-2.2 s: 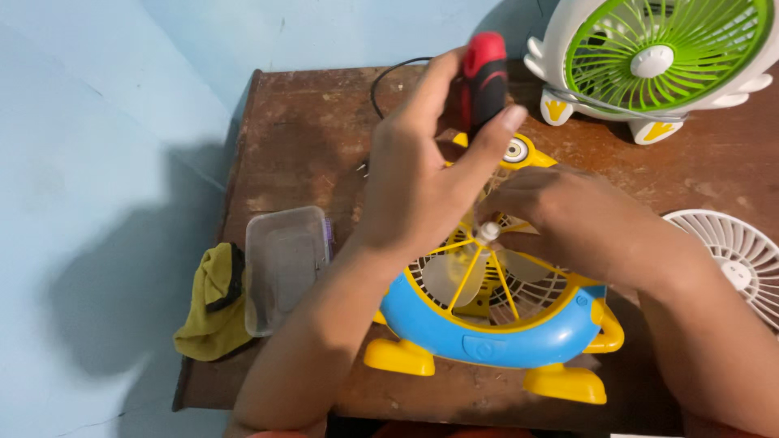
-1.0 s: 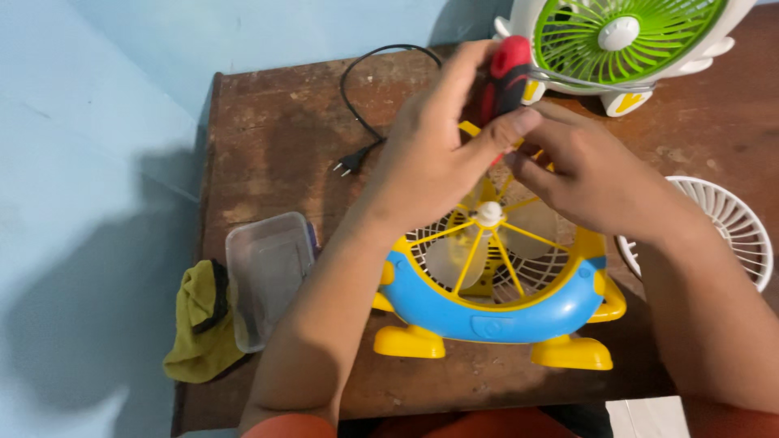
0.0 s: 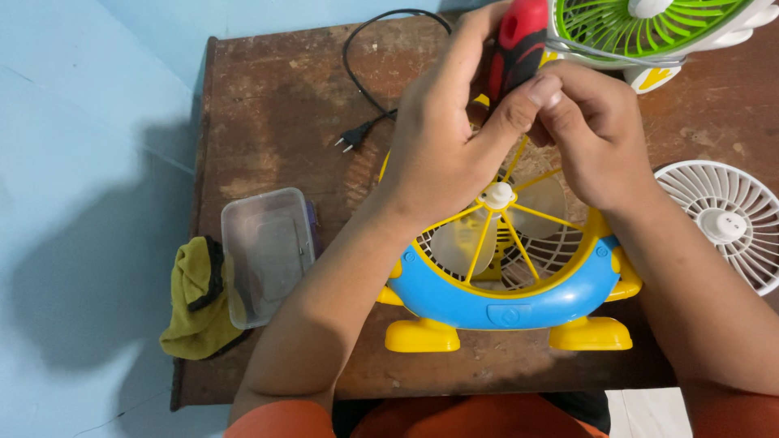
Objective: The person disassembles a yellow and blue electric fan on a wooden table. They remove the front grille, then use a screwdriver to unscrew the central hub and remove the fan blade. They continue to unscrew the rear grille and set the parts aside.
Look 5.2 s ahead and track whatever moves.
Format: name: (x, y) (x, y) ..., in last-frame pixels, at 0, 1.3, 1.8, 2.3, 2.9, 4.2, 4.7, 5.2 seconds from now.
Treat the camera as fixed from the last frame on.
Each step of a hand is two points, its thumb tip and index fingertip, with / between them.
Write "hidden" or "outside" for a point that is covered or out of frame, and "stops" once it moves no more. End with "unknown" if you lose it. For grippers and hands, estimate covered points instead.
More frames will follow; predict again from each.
yellow and blue electric fan: (502, 224) (502, 224) (495, 244) (502, 237) (502, 238) (496, 237) (498, 220) (498, 220)
red and black screwdriver: (516, 63) (508, 119) (529, 132) (522, 133) (525, 142) (497, 125) (462, 166) (294, 277)
small white plastic hub piece: (498, 195) (498, 195) hidden hidden hidden hidden hidden (401, 254)
left hand: (551, 92)/(517, 28) (559, 133)/(532, 56) (563, 140)/(556, 88) (571, 145)/(561, 86) (574, 170)/(559, 100) (558, 127)/(525, 80) (503, 171)/(473, 135) (338, 265)/(321, 241)
right hand: (542, 88)/(529, 115) (526, 132)/(523, 132) (507, 213)/(492, 148) (510, 223)/(487, 164) (502, 212)/(498, 152) (500, 213)/(504, 180) (496, 201)/(493, 170) (408, 245)/(392, 226)

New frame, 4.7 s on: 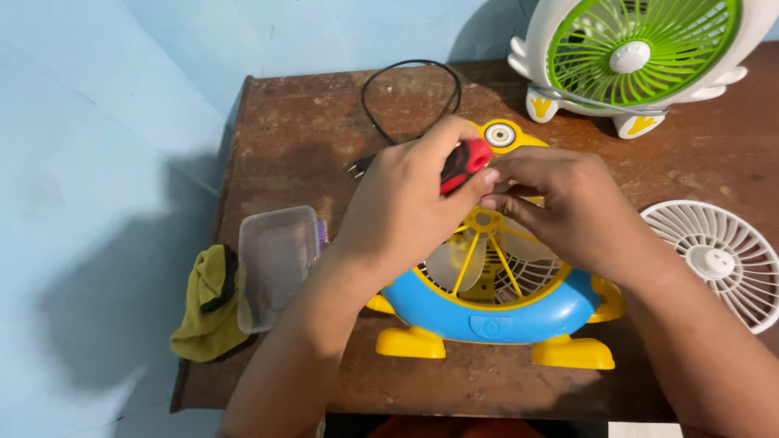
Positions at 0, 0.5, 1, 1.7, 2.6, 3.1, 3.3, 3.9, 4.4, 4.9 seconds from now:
red and black screwdriver: (460, 168) (315, 254) (250, 236) (256, 240) (260, 244) stops
small white plastic hub piece: hidden (410, 239) (292, 223) (282, 220) (286, 225) (287, 225) (289, 228) (285, 225) (287, 227) (291, 229)
left hand: (494, 173)/(470, 143) (352, 247)/(339, 223) (297, 239)/(261, 204) (284, 234)/(257, 211) (286, 237)/(267, 222) (283, 239)/(265, 220) (283, 240)/(265, 221) stops
right hand: (491, 206)/(489, 179) (413, 236)/(399, 218) (296, 215)/(280, 197) (290, 216)/(279, 206) (293, 218)/(281, 211) (292, 218)/(285, 214) (303, 227)/(297, 220) (292, 233)/(281, 215) (292, 222)/(284, 215) (299, 225)/(293, 228)

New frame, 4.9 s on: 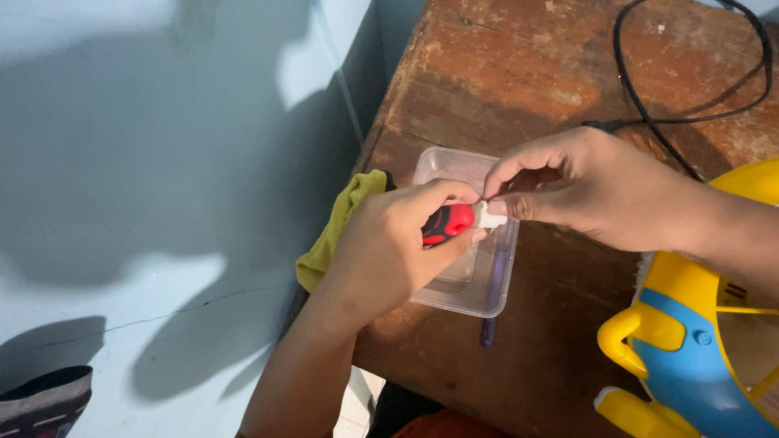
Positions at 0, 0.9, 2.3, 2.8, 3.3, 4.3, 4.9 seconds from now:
red and black screwdriver: (442, 225) (471, 232) hidden (699, 401) outside stops
small white plastic hub piece: (489, 215) (471, 196) (773, 364) outside outside outside outside
left hand: (481, 238)/(470, 197) (469, 217)/(454, 187) (772, 345)/outside (573, 251)/(563, 227) (531, 228)/(533, 220) outside outside
right hand: (499, 213)/(481, 207) (546, 220)/(537, 203) outside outside outside outside outside

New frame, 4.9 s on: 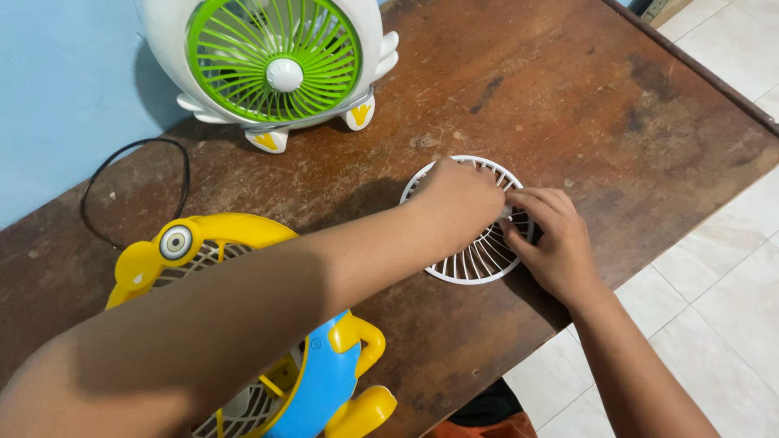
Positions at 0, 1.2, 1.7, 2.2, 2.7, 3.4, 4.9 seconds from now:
yellow and blue electric fan: (243, 347) (243, 347) (235, 337) (167, 313) (108, 302) (205, 316) (214, 334)
left hand: (471, 214)/(477, 203) (144, 340)/(110, 285) (130, 317)/(155, 321) (59, 306)/(70, 282) (83, 373)/(29, 357) (141, 410)/(128, 396) (131, 431)/(124, 415)
right hand: (508, 227)/(508, 197) (391, 240)/(382, 209) (262, 228)/(293, 223) (233, 216)/(245, 172) (282, 278)/(255, 230) (338, 307)/(328, 296) (334, 325)/(321, 318)

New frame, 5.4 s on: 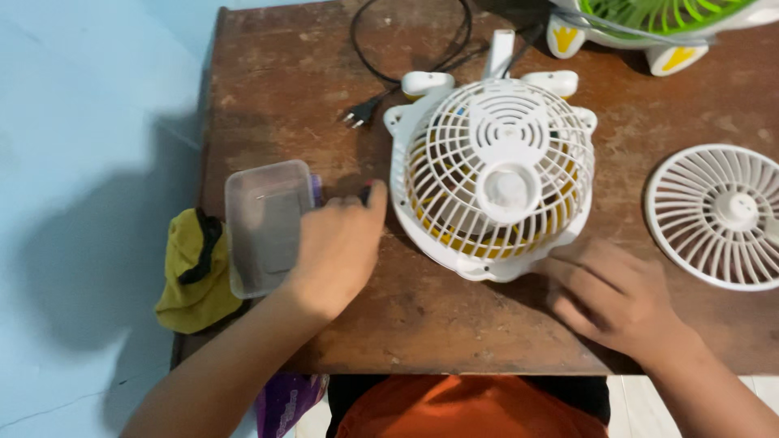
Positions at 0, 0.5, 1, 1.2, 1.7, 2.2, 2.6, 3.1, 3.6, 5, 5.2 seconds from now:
yellow and blue electric fan: (493, 174) (500, 171) (511, 159) (509, 155) (507, 149) (497, 158) stops
red and black screwdriver: (364, 198) hidden (555, 205) (540, 201) (550, 223) (536, 241) (520, 263) (525, 227) (532, 245) (547, 262) (536, 256)
left hand: (372, 225)/(374, 185) (404, 223)/(383, 123) (520, 257)/(556, 188) (518, 256)/(555, 183) (540, 273)/(576, 205) (508, 236)/(549, 205) (516, 250)/(530, 220) (547, 239)/(517, 199) (533, 277)/(526, 217) (508, 259)/(512, 220) (535, 263)/(500, 211)
right hand: (552, 280)/(545, 260) (529, 298)/(520, 278) (535, 306)/(533, 291) (534, 307)/(537, 294) (536, 304)/(536, 287) (535, 282)/(531, 258) (519, 268)/(519, 213) (519, 251)/(519, 197) (508, 271)/(509, 217) (500, 266)/(495, 221) (493, 268)/(499, 218)

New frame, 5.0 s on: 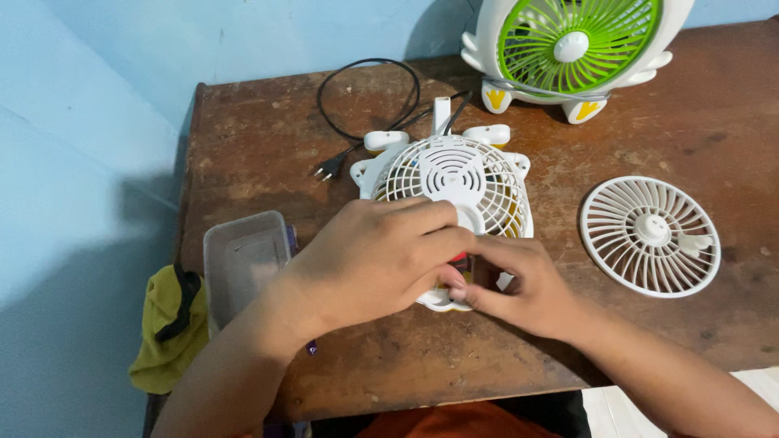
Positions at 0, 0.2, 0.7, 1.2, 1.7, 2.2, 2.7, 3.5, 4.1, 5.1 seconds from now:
left hand: (459, 280)/(459, 248) (483, 283)/(450, 241) (450, 278)/(459, 246) (455, 280)/(466, 233) (476, 288)/(451, 247) (477, 286)/(459, 244) (459, 282)/(462, 251) (468, 285)/(439, 251) (477, 294)/(461, 256) (470, 290)/(457, 253)
right hand: (459, 292)/(450, 252) (454, 294)/(453, 250) (453, 293)/(449, 253) (466, 283)/(460, 245) (466, 287)/(462, 254) (461, 294)/(461, 250) (457, 296)/(453, 244) (459, 302)/(454, 251) (473, 285)/(464, 265) (466, 290)/(462, 252)

